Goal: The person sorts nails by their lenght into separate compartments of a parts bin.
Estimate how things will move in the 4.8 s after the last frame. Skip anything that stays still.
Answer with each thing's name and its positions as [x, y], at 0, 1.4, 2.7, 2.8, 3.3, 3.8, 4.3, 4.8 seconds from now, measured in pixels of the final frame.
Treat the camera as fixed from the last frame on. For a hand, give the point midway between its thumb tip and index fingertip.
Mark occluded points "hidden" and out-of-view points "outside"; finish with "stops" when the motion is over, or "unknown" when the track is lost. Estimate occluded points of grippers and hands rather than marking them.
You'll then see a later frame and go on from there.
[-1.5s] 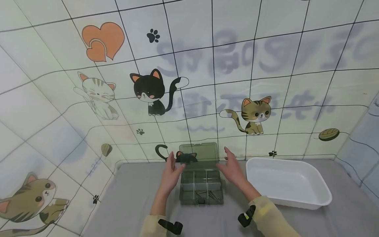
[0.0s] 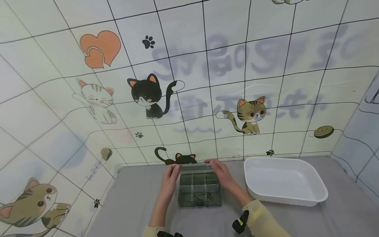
left hand: [182, 167] [192, 191] [197, 195] stops
right hand: [210, 162] [211, 193] [211, 192] [211, 192] [211, 192] [211, 192] [211, 195] [204, 194]

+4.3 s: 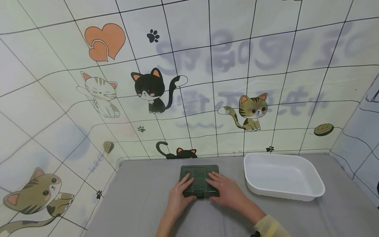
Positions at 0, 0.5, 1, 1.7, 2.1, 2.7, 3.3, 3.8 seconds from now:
right hand: [211, 190] [205, 188] [205, 188] [204, 190] [205, 189] [204, 187] stops

